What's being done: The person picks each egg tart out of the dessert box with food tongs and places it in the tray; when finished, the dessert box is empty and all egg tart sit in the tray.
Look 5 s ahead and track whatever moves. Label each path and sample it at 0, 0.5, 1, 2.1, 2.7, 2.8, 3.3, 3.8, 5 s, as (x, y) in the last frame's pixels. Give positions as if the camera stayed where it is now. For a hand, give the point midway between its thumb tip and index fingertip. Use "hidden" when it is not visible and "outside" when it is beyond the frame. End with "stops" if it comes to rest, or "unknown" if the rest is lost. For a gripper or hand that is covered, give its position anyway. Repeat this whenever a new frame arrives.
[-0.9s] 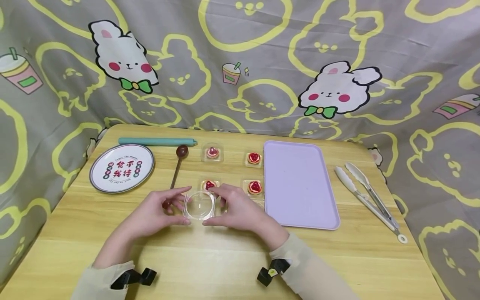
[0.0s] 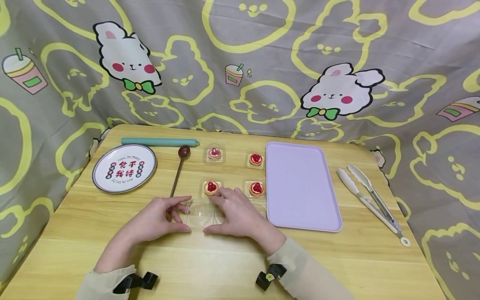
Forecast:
left hand: (190, 215) (174, 201) (183, 179) (210, 152) (214, 158) stops
right hand: (206, 216) (214, 209) (233, 188) (227, 154) (222, 155) (222, 155) (222, 158) stops

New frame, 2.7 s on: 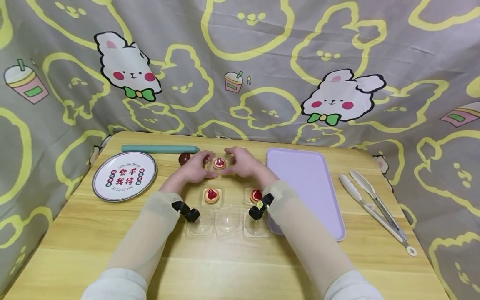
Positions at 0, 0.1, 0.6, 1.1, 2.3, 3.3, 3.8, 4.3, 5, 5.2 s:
clear plastic dome lid: (218, 163) (218, 162) (218, 163) (219, 162) (218, 162) (219, 161) (222, 159) (232, 158) (245, 167) (245, 174)
left hand: (215, 164) (215, 164) (215, 166) (216, 165) (217, 166) (217, 168) (216, 166) (214, 164) (224, 164) (234, 173)
right hand: (222, 161) (222, 162) (223, 164) (223, 164) (224, 165) (222, 165) (225, 161) (233, 158) (246, 168) (246, 174)

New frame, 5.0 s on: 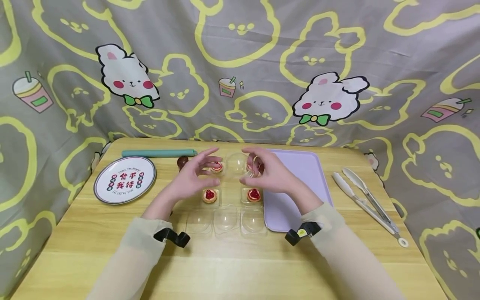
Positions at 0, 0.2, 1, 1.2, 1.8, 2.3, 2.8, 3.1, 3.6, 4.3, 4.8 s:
clear plastic dome lid: (238, 164) (238, 171) (244, 179) (245, 179) (243, 179) (244, 183) (241, 184) (234, 186) (203, 194) (168, 218) (164, 224)
left hand: (219, 164) (229, 171) (237, 178) (237, 178) (234, 176) (237, 183) (235, 182) (230, 186) (199, 194) (163, 217) (160, 225)
right hand: (241, 166) (241, 172) (250, 180) (250, 179) (251, 179) (252, 181) (248, 183) (242, 186) (213, 193) (177, 216) (174, 225)

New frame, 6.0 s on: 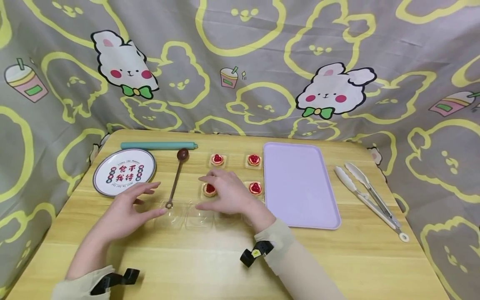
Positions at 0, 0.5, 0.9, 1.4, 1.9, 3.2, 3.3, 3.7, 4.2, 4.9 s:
white-tipped metal food tongs: (370, 198) (370, 198) (370, 198) (370, 198) (370, 198) (372, 193) (372, 192) (379, 183) (366, 180) (343, 176)
left hand: (161, 198) (188, 189) (207, 185) (231, 183) (247, 181) (252, 186) stops
right hand: (196, 194) (233, 180) (271, 176) (313, 175) (356, 181) (366, 193) (367, 192) (372, 183) (356, 179) (331, 178)

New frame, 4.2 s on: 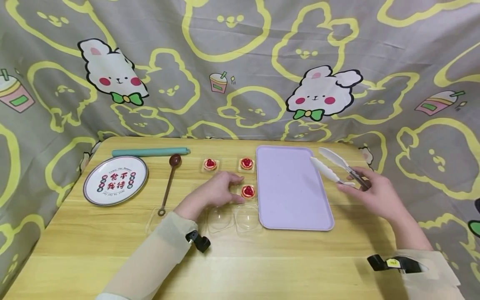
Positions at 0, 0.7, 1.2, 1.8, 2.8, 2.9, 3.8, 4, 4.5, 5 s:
white-tipped metal food tongs: (355, 180) (332, 177) (314, 176) (296, 182) (280, 180) (280, 180) (281, 182) (284, 181) (299, 175) (316, 178)
egg tart with red topping: (248, 192) (248, 192) (248, 192) (248, 192) (248, 192) (248, 192) (246, 189) (249, 189) (260, 178) (276, 177)
right hand: (347, 180) (322, 179) (305, 178) (287, 184) (274, 185) (274, 185) (273, 186) (276, 185) (291, 179) (309, 181)

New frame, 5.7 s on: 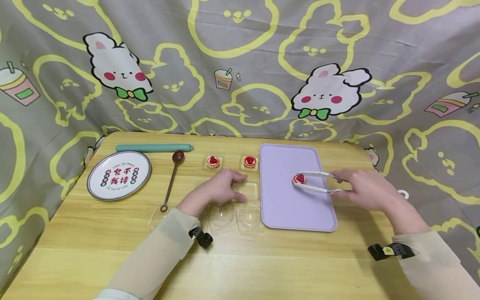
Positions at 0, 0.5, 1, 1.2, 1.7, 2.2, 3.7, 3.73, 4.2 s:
white-tipped metal food tongs: (342, 185) (343, 173) (344, 172) (345, 171) (331, 168) (294, 169) (240, 179) stops
egg tart with red topping: (299, 179) (303, 167) stops
left hand: (247, 188) (247, 188) (247, 188) (248, 189) (243, 183) (213, 183) (205, 190) stops
right hand: (333, 186) (335, 175) (336, 171) (336, 170) (319, 168) (282, 172) (231, 185) stops

